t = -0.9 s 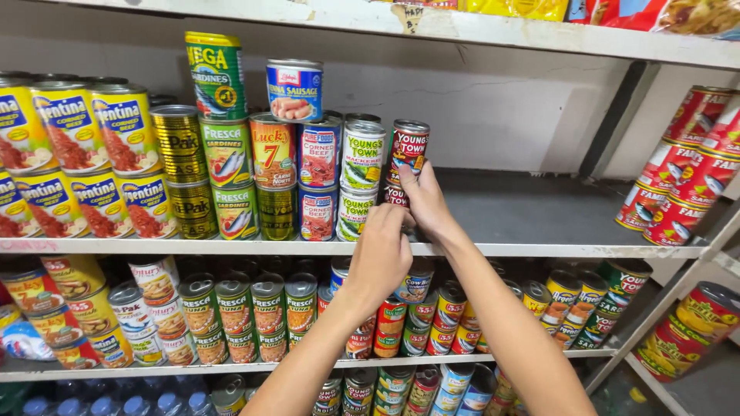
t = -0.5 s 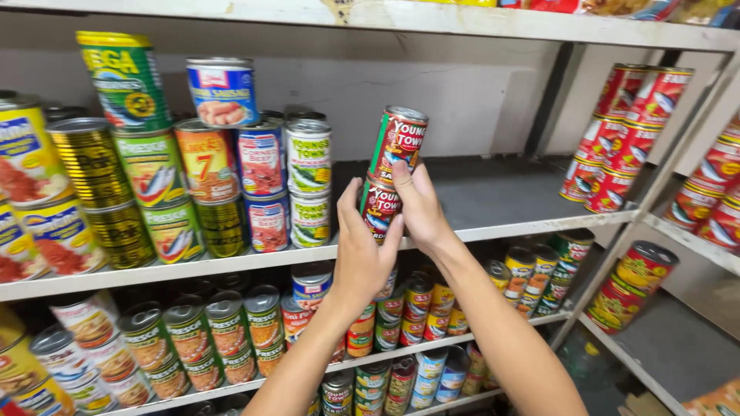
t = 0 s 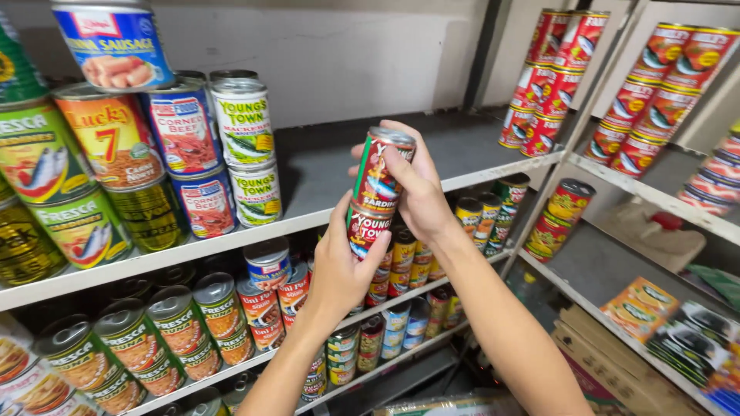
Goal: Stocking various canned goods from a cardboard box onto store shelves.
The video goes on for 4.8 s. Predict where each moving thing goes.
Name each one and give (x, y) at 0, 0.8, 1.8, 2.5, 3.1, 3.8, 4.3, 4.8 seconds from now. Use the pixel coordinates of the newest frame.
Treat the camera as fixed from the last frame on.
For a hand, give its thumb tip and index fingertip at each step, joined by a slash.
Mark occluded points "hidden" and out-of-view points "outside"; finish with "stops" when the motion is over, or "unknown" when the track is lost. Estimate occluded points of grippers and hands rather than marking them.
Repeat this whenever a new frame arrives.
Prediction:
red Young's Town sardine can: (383, 170) (563, 357) outside outside outside outside outside outside
red Young's Town sardine can: (369, 231) (486, 386) outside outside outside outside outside outside
left hand: (386, 236)/(351, 191) (481, 369)/(485, 342) outside outside outside outside outside outside
right hand: (387, 152)/(379, 129) (587, 339)/(572, 319) outside outside outside outside outside outside

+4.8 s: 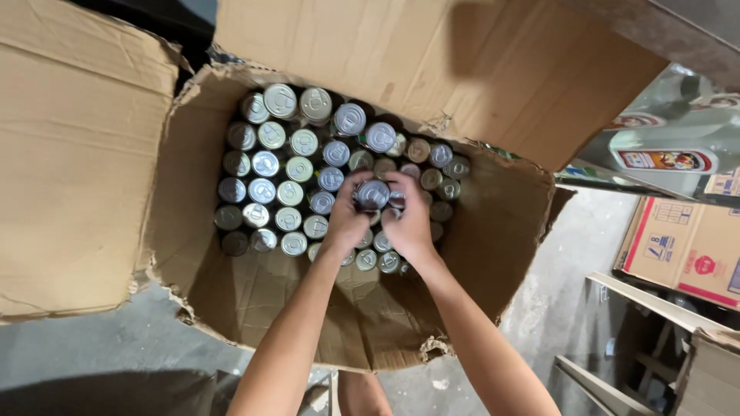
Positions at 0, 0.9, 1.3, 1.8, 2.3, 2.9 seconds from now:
red Young's Town sardine can: (371, 196) (408, 153) (406, 148) (406, 146) (406, 151) (406, 153)
left hand: (376, 213)/(371, 175) (394, 235)/(404, 180) (388, 241)/(399, 189) (390, 240)/(398, 191) (387, 243)/(393, 191) (381, 251)/(379, 195)
right hand: (387, 210)/(388, 176) (402, 166)/(413, 136) (398, 161)/(412, 134) (399, 160)/(411, 130) (394, 167)/(417, 126) (406, 182)/(442, 151)

